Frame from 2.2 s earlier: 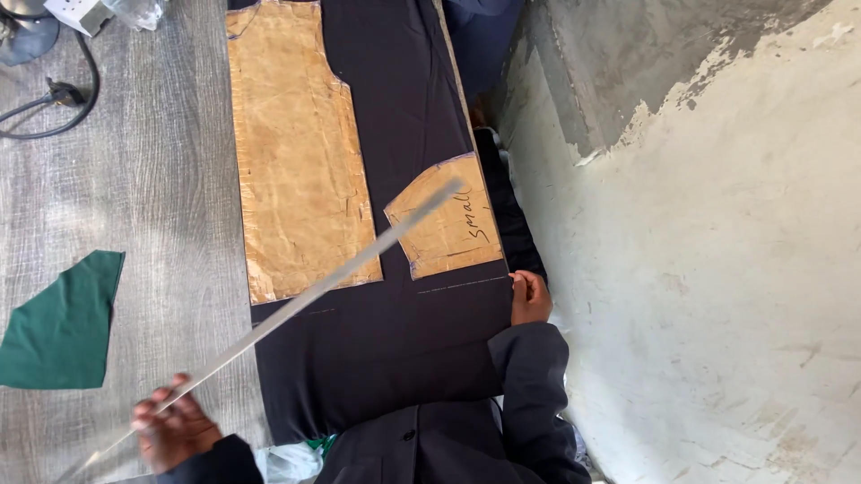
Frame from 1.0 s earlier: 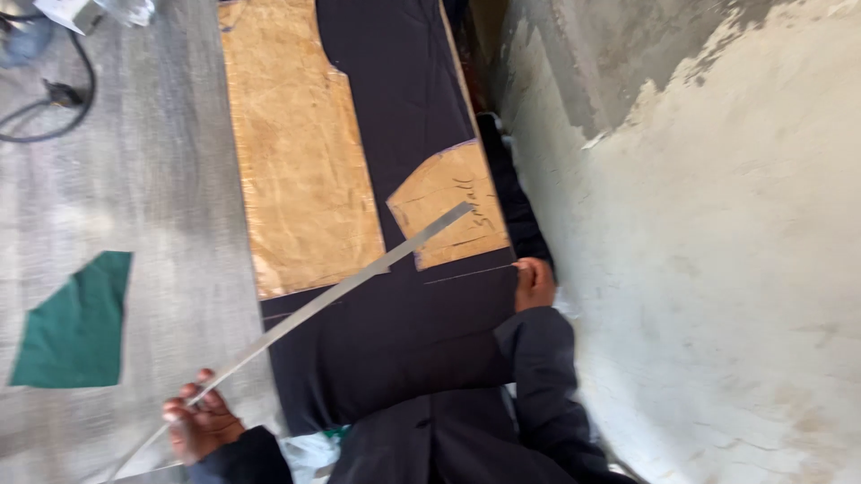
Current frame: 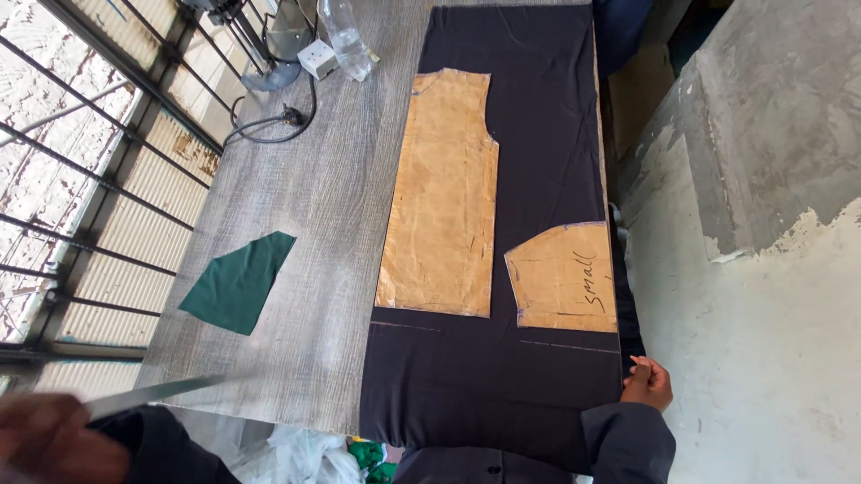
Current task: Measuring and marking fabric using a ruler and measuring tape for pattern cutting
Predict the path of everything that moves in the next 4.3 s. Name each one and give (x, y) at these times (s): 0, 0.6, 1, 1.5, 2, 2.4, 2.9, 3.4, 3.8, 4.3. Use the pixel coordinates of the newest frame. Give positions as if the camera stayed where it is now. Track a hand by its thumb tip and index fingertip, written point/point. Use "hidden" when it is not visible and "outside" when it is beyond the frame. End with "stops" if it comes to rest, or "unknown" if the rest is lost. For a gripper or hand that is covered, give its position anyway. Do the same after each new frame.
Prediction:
long metal ruler: (141, 395) (343, 247) (319, 204) (312, 216) stops
large brown paper bodice pattern: (441, 192) (441, 192) (441, 192) (441, 192) (441, 192) (441, 192) (442, 179) (466, 180) (460, 203) (429, 228)
left hand: (108, 427)/(77, 422) (328, 272)/(321, 267) (324, 216)/(313, 217) (326, 236)/(313, 230) (384, 304)/(370, 286) (428, 298)/(423, 270) (427, 276)/(433, 269) (430, 272)/(429, 270) (402, 278)/(405, 274) (344, 288)/(352, 272)
right hand: (644, 362)/(637, 358) (646, 362)/(640, 358) (641, 358)/(632, 353) (639, 356)/(631, 351) (645, 357)/(638, 353) (646, 350)/(635, 341) (607, 313)/(617, 328) (599, 315)/(621, 331) (596, 314)/(621, 327) (611, 315)/(621, 328)

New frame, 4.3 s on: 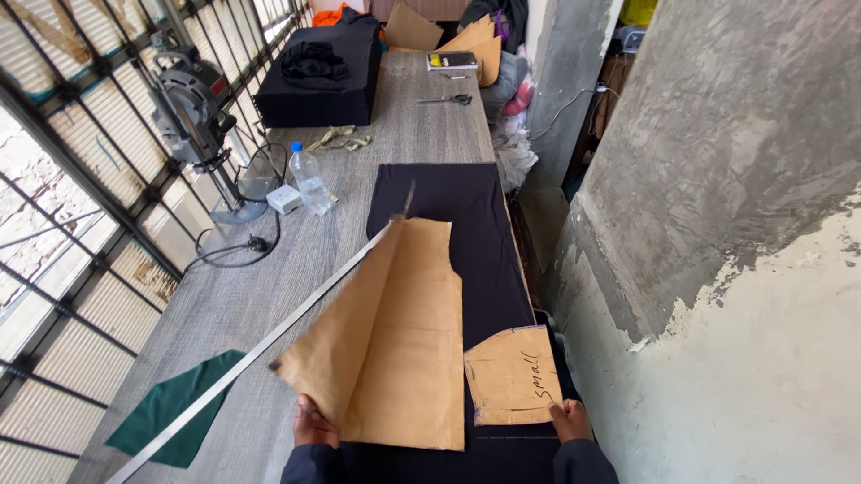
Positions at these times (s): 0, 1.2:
large brown paper bodice pattern: (383, 336) (413, 329)
left hand: (302, 399)/(310, 384) (337, 435)/(335, 427)
right hand: (553, 403)/(563, 415) (499, 469)/(491, 470)

